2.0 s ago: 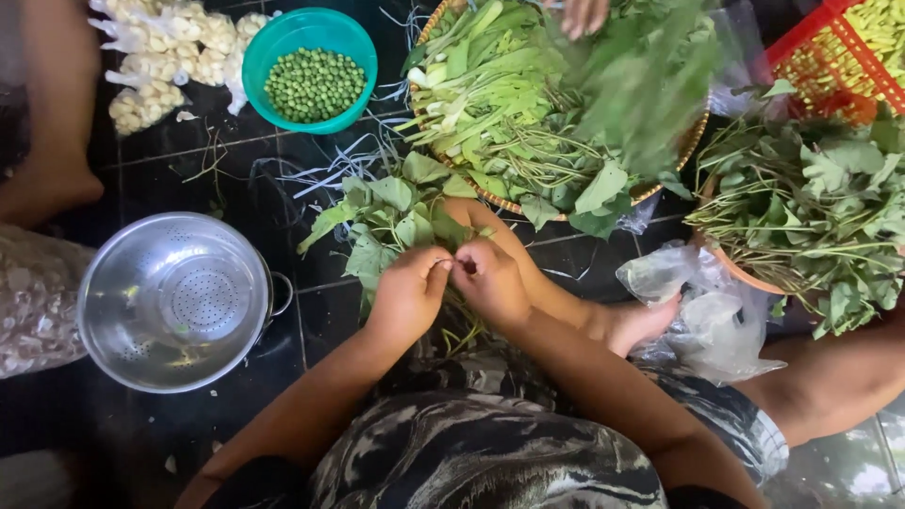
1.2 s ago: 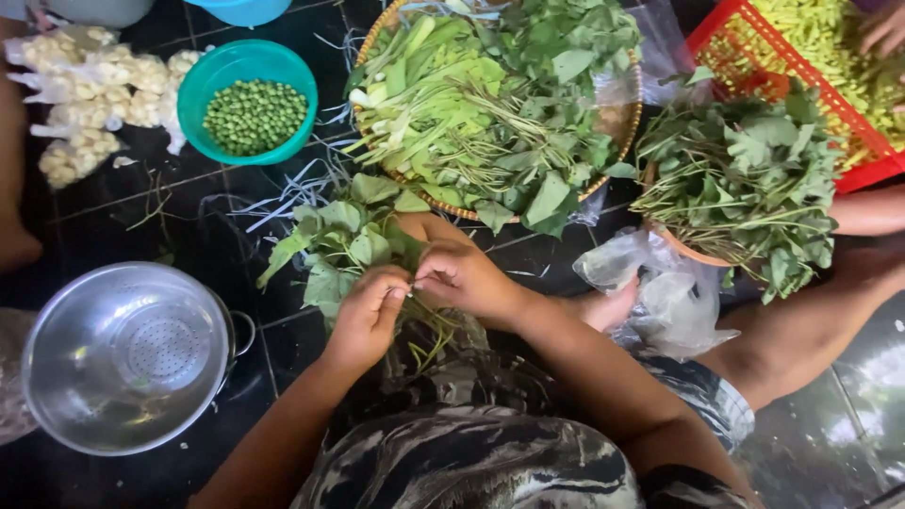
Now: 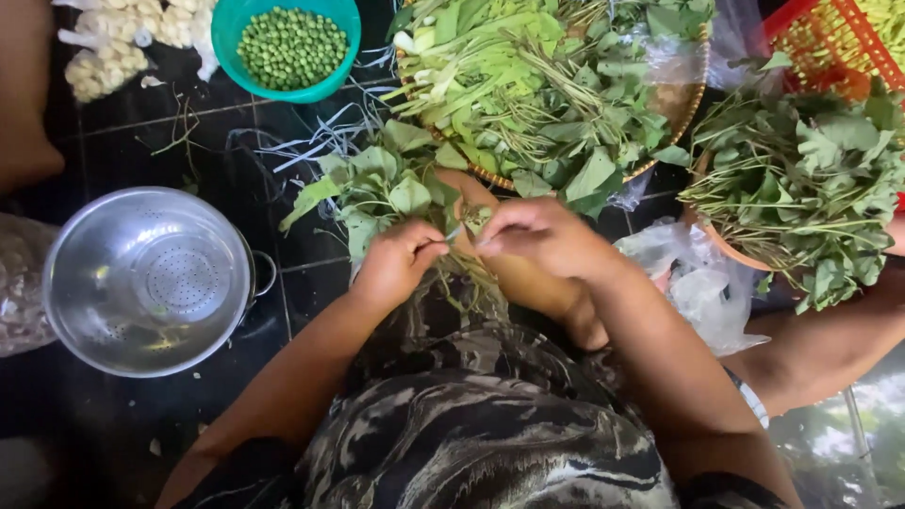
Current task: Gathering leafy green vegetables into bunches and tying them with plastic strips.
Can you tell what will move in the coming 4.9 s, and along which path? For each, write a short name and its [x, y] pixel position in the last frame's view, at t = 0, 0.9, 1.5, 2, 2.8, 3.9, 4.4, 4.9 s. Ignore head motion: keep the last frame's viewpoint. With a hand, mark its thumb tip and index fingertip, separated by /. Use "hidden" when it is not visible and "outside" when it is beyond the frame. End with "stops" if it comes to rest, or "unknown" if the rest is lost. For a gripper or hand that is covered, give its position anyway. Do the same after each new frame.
bunch of leafy greens: [396, 205] [386, 199] [388, 201] [399, 204] outside outside stops
bunch of leafy greens: [568, 139] [568, 139] [568, 139] [568, 139] [568, 139] [594, 112] [585, 143] [673, 128]
pale blue plastic strip: [454, 235] [423, 240] [429, 236] [442, 241] hidden hidden hidden hidden
left hand: [444, 250]/[436, 239] [423, 256]/[412, 226] [425, 245]/[424, 238] [421, 244]/[420, 251] [460, 204]/[450, 178] [482, 184]/[475, 150] [542, 138]/[556, 78] [528, 139]/[531, 127]
right hand: [489, 243]/[483, 242] [431, 237]/[430, 234] [435, 236]/[432, 240] [461, 247]/[442, 203] outside [615, 49]/[609, 60] [570, 102]/[584, 85] [734, 54]/[736, 66]

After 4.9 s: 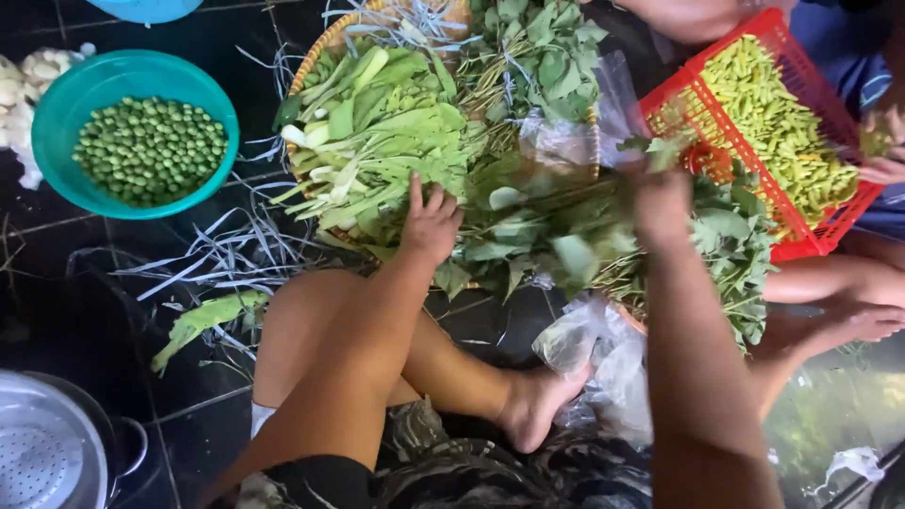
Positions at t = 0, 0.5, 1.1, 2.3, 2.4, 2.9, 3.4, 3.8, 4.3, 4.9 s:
bunch of leafy greens: [580, 223] [705, 183] [324, 313] [427, 257] [480, 239] [512, 239] [372, 226] [304, 348] [308, 325] [316, 330]
pale blue plastic strip: hidden hidden hidden hidden hidden [208, 260] [359, 383] [381, 362] [398, 332] [396, 343]
left hand: [448, 226]/[450, 215] [466, 236]/[467, 222] [363, 357]/[364, 351] [366, 353]/[370, 347] [284, 298]/[298, 299] [215, 269]/[215, 274] [350, 368]/[358, 362] [320, 412]/[315, 407] [394, 363]/[387, 362] [394, 353]/[373, 339]
right hand: [623, 170]/[624, 176] [801, 149]/[789, 146] [403, 419]/[378, 382] [453, 358]/[455, 356] [487, 336]/[480, 328] [500, 334]/[496, 325] [395, 345]/[405, 323] [382, 367]/[354, 331] [367, 428]/[393, 387] [400, 347]/[404, 340]

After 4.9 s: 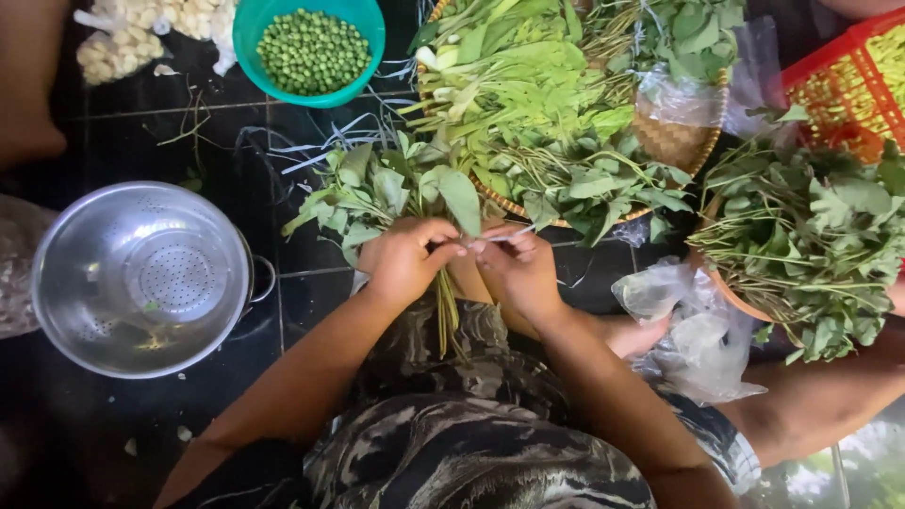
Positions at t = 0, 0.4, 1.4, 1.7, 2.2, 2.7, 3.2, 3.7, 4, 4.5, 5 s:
pale blue plastic strip: [470, 242] [445, 219] [446, 221] [437, 215] [433, 223] [427, 239] [460, 249] [438, 227] [450, 226] [443, 247] [447, 252]
left hand: [465, 254]/[449, 238] [454, 248]/[448, 239] [454, 251]/[448, 245] [447, 247]/[444, 243] [441, 243]/[443, 239] [443, 246]/[447, 252] [455, 257]/[447, 246] [438, 247]/[441, 248] [437, 252]/[434, 223] [439, 249]/[434, 240] [442, 254]/[434, 254]
right hand: [472, 242]/[477, 238] [464, 251]/[460, 234] [456, 249]/[467, 248] [449, 252]/[450, 251] [456, 248]/[456, 245] [473, 241]/[470, 247] [481, 253]/[474, 252] [442, 257]/[445, 239] [450, 246]/[451, 239] [450, 254]/[447, 251] [453, 262]/[450, 257]

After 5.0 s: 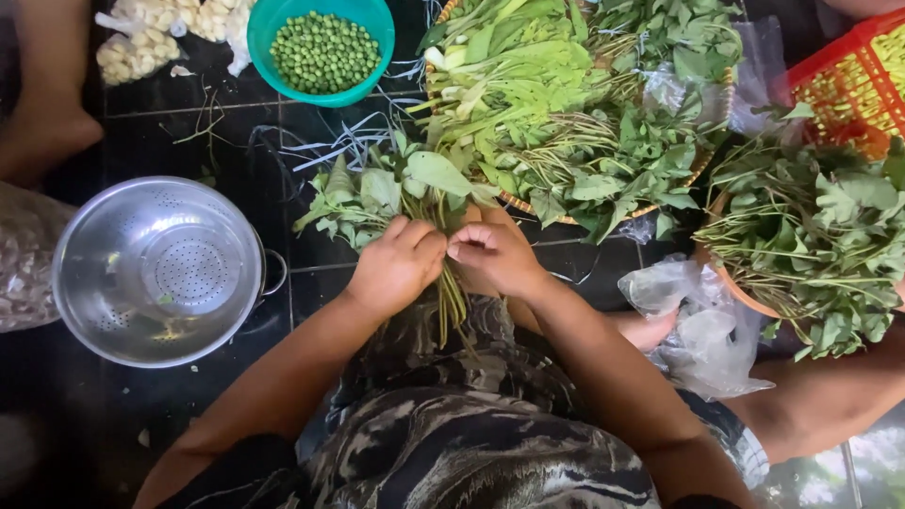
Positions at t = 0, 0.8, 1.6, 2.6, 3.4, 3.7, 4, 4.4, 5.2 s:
bunch of leafy greens: [402, 204] [449, 176] outside outside hidden hidden hidden hidden hidden
bunch of leafy greens: [622, 146] [622, 146] [617, 148] [616, 175] [591, 199] [640, 223] [663, 123] [411, 191] [403, 180]
pale blue plastic strip: [448, 247] [465, 229] [620, 0] hidden hidden hidden hidden hidden hidden
pale blue plastic strip: hidden hidden hidden hidden hidden [362, 85] [487, 143] [457, 187] [404, 262]
left hand: [443, 247]/[435, 247] [445, 242]/[444, 228] [460, 208]/[459, 203] [493, 198]/[477, 151] [344, 129]/[313, 120] [344, 115]/[351, 115] [446, 203]/[457, 201] [442, 249]/[442, 243] [381, 260]/[382, 274]
right hand: [454, 256]/[450, 251] [466, 249]/[476, 225] [555, 153]/[552, 123] [637, 150]/[640, 130] [615, 233]/[611, 207] [689, 233]/[671, 211] [726, 167]/[749, 149] [448, 257]/[470, 254] [424, 264]/[418, 257]

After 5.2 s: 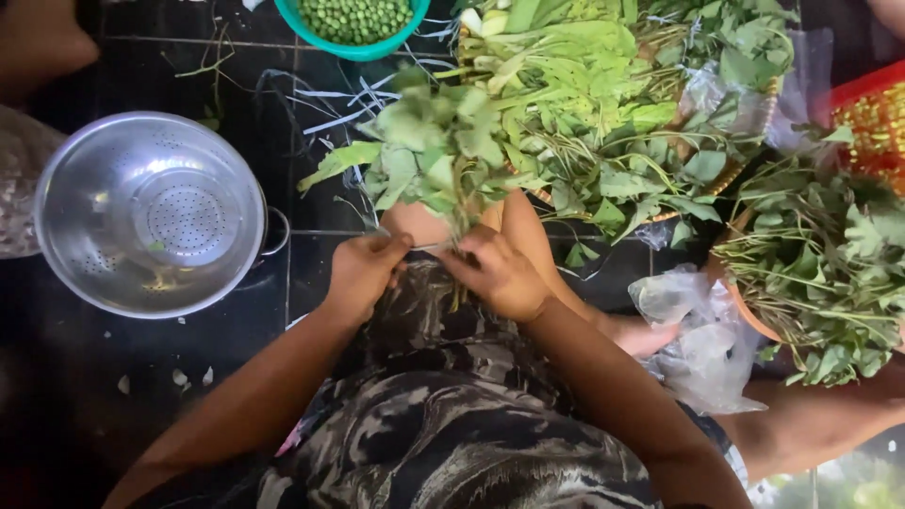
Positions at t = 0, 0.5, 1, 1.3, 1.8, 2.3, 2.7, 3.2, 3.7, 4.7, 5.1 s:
bunch of leafy greens: [441, 163] [444, 178] [444, 187] [452, 192] [447, 190] [445, 186] [445, 185] [447, 191] [445, 189] [441, 183] [445, 182]
pale blue plastic strip: [428, 247] [468, 234] [480, 238] [473, 236] [459, 208] [462, 218] [448, 218] [454, 238] [428, 242] [460, 210] [461, 236]
left hand: [403, 241]/[401, 256] [464, 239]/[466, 233] [472, 245]/[465, 235] [475, 252]/[470, 243] [463, 233]/[469, 235] [469, 249]/[469, 237] [459, 239]/[462, 232] [459, 243]/[464, 242] [453, 246]/[455, 254] [465, 236]/[465, 230] [455, 244]/[454, 210]
right hand: [451, 253]/[447, 246] [473, 284]/[453, 269] [500, 240]/[506, 232] [475, 234]/[475, 216] [466, 254]/[472, 251] [475, 238]/[483, 232] [474, 249]/[471, 239] [492, 234]/[498, 236] [506, 226]/[507, 225] [470, 241]/[476, 225] [470, 238]/[465, 238]

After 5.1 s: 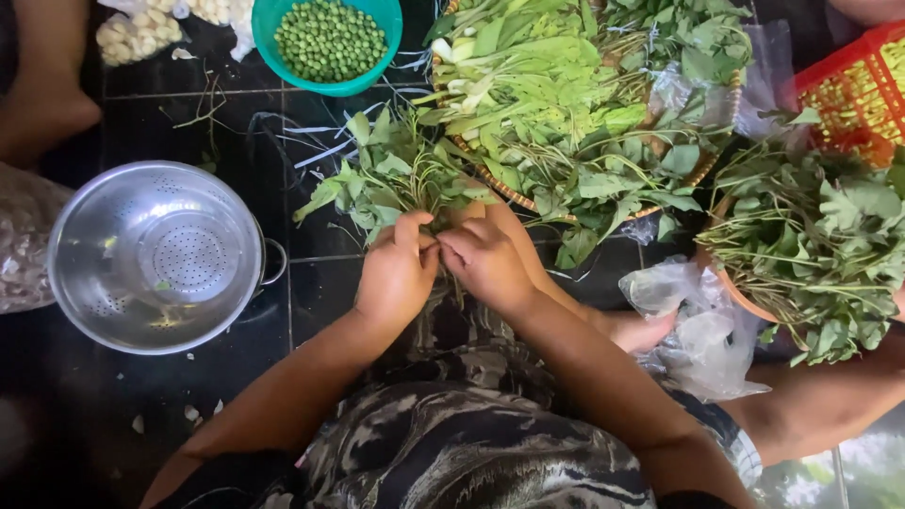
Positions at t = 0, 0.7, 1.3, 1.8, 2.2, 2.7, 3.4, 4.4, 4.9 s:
bunch of leafy greens: [400, 184] [403, 189] [409, 189] outside outside outside stops
bunch of leafy greens: hidden hidden hidden hidden [610, 149] [634, 142] hidden [755, 256] [773, 313]
pale blue plastic strip: [436, 240] [443, 245] [443, 249] [637, 143] hidden hidden hidden hidden hidden
left hand: [433, 250]/[426, 217] [438, 256]/[433, 247] [424, 256]/[422, 250] [462, 225]/[454, 204] [457, 215]/[453, 201] [459, 202]/[462, 195] [488, 189]/[483, 180] [425, 78]/[419, 87] [471, 97]/[471, 93]
right hand: [444, 241]/[440, 242] [459, 238]/[456, 234] [458, 261]/[462, 215] [620, 159]/[610, 176] [645, 36]/[667, 8] [592, 130]/[593, 110] unknown

